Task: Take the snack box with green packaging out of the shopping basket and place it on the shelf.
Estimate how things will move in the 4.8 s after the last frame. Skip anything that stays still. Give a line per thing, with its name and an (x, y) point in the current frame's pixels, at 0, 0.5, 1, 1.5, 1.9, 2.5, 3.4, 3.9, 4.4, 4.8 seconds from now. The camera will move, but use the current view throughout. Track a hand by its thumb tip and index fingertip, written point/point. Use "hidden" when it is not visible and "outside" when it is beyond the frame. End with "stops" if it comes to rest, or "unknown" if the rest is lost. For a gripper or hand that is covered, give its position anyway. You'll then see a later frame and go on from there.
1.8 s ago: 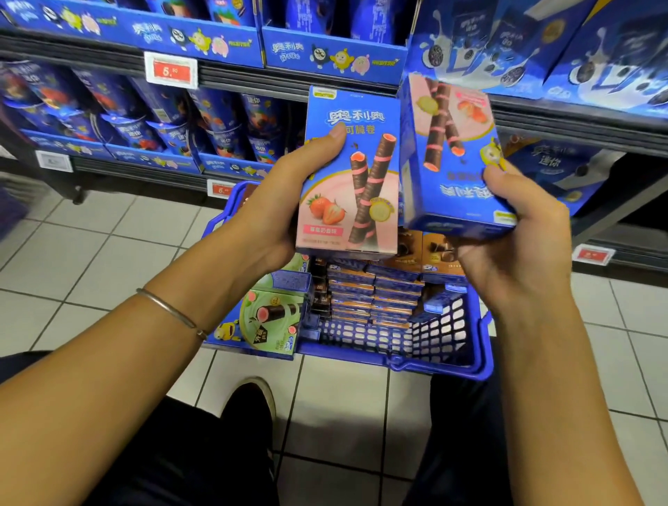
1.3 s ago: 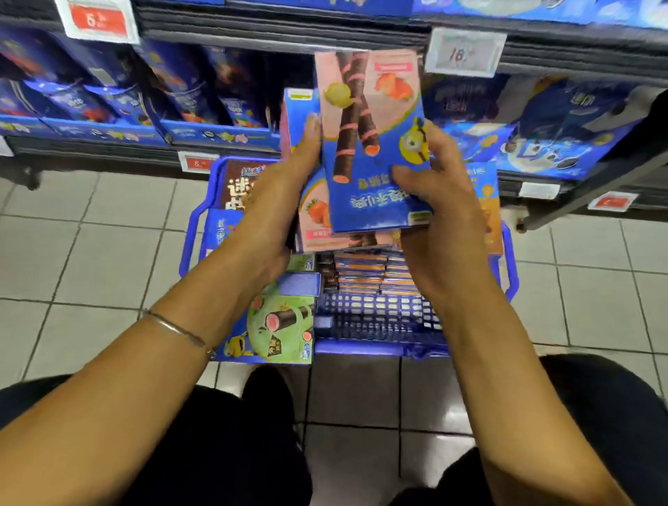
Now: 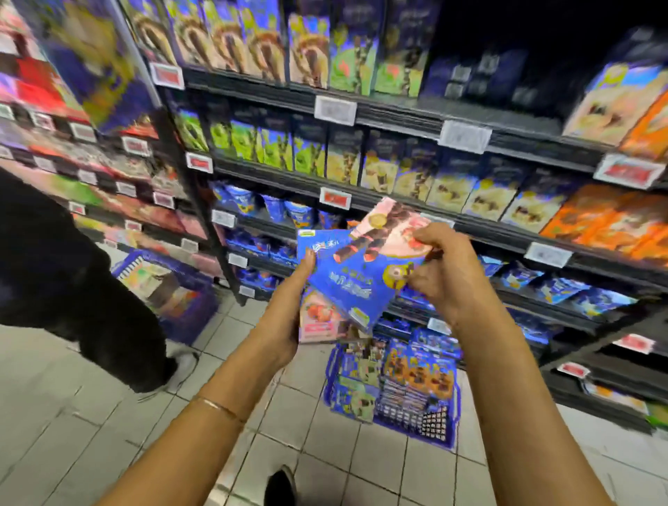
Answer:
pink and blue strawberry wafer roll box: (371, 261) (218, 176) (188, 24) outside outside outside outside stops
pink and blue strawberry wafer roll box: (318, 292) (206, 213) (177, 70) outside outside outside outside outside outside outside
left hand: (316, 257)/(343, 262) (184, 161)/(223, 173) (158, 22)/(197, 47) outside outside outside outside outside outside outside
right hand: (408, 235)/(403, 236) (260, 180)/(279, 178) (217, 56)/(235, 57) outside outside outside outside outside outside outside

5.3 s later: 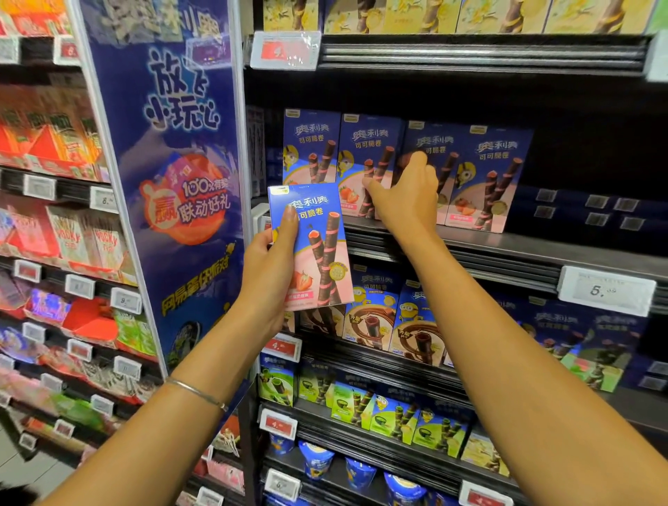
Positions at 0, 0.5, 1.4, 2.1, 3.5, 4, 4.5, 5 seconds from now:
pink and blue strawberry wafer roll box: (311, 246) (320, 244) (434, 175) (425, 175) stops
pink and blue strawberry wafer roll box: hidden hidden (322, 246) (354, 210) (498, 181) stops
left hand: (295, 210)/(303, 235) (305, 209)/(313, 230) (318, 225)/(316, 231) (349, 190)/(354, 189) (348, 163)/(282, 145) (346, 170)/(290, 147) (335, 162)/(294, 151) (327, 152)/(297, 154)
right hand: (366, 178)/(402, 166) (330, 253)/(349, 248) (437, 183)/(460, 187) (392, 203)/(405, 198) (516, 195)/(522, 193) (512, 201)/(511, 197) (516, 200)/(510, 201) (518, 209)/(504, 204)

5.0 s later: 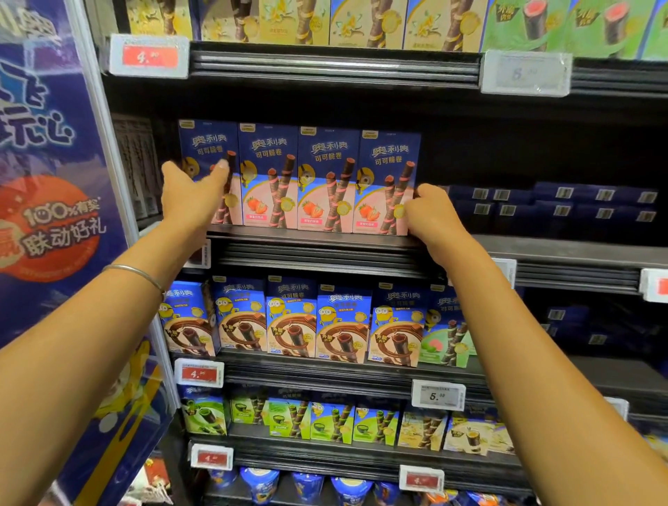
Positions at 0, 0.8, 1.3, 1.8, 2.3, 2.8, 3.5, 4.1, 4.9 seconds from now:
pink and blue strawberry wafer roll box: (211, 170) (268, 229) hidden hidden hidden hidden hidden hidden hidden
pink and blue strawberry wafer roll box: (385, 183) (413, 224) hidden hidden hidden hidden hidden hidden hidden
left hand: (224, 163)/(193, 166) (298, 311)/(314, 295) outside outside outside outside outside outside outside
right hand: (410, 207)/(399, 204) (535, 295)/(485, 290) outside outside outside outside outside outside outside

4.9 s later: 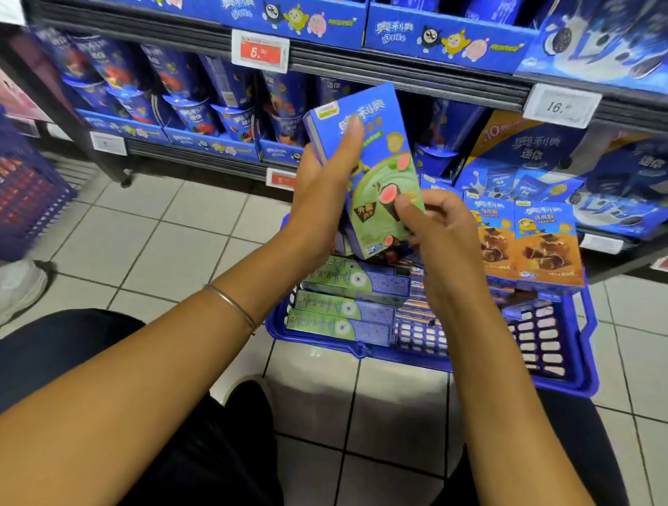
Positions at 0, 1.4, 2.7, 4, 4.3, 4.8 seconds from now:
green and blue wafer roll box: (367, 172) (320, 132) (330, 170) (318, 163) (307, 163) hidden
green and blue wafer roll box: (355, 280) (424, 201) (384, 145) (371, 136) (358, 129) (325, 142)
green and blue wafer roll box: hidden (346, 276) (346, 276) (341, 279) (454, 187) (386, 116)
left hand: (347, 126)/(362, 144) (298, 84)/(324, 105) (370, 114)/(367, 141) (343, 100)/(355, 121) (329, 91)/(359, 107) (345, 75)/(340, 123)
right hand: (393, 192)/(402, 197) (440, 212)/(428, 218) (432, 162)/(402, 168) (349, 294)/(354, 269) (487, 182)/(484, 184) (401, 123)/(396, 121)

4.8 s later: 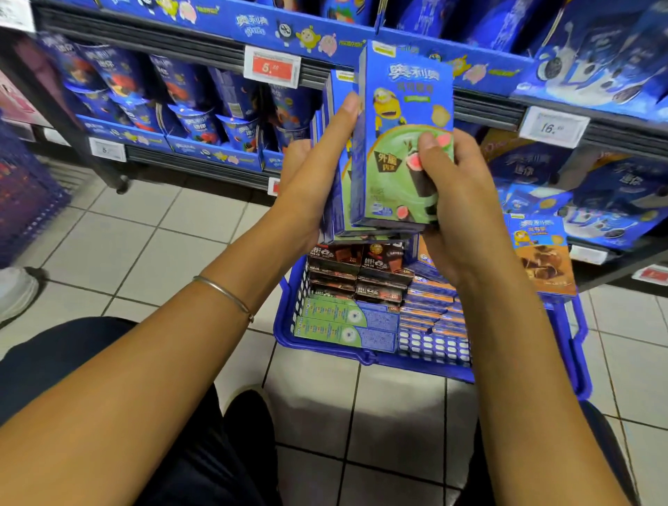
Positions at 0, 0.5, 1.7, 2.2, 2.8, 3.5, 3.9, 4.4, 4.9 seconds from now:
green and blue wafer roll box: (342, 157) (326, 170) hidden hidden hidden hidden hidden hidden hidden
green and blue wafer roll box: (405, 136) (367, 141) hidden hidden hidden hidden hidden hidden hidden
left hand: (369, 97)/(353, 138) (324, 126)/(341, 165) unknown
right hand: (416, 142)/(410, 139) (381, 146)/(370, 148) unknown

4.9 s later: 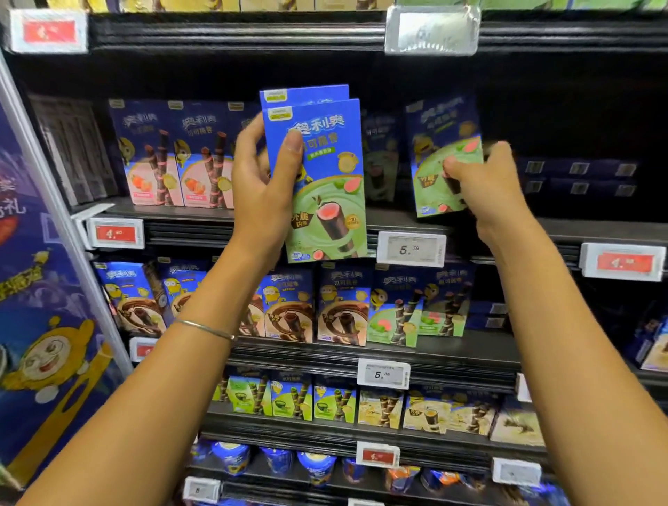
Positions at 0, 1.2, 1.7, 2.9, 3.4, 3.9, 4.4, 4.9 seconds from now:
green and blue wafer roll box: (305, 95) (340, 94) (341, 96) (346, 157) (350, 160) (355, 162) stops
green and blue wafer roll box: (316, 182) (348, 172) (353, 173) (490, 165) (487, 163) (479, 163) stops
green and blue wafer roll box: (446, 157) (424, 159) stops
left hand: (291, 140)/(279, 132) (327, 130)/(314, 126) (332, 132)/(315, 128) (323, 132)/(316, 126) (329, 133)/(321, 127) (336, 136)/(326, 132) (338, 140)/(330, 135) (337, 140)/(330, 137)
right hand: (444, 161)/(463, 154) (425, 173)/(444, 164) (413, 126)/(413, 137) (510, 164)/(518, 159) (509, 165)/(516, 160) (499, 161)/(503, 152) (493, 153)/(500, 147) (489, 175)/(498, 167)

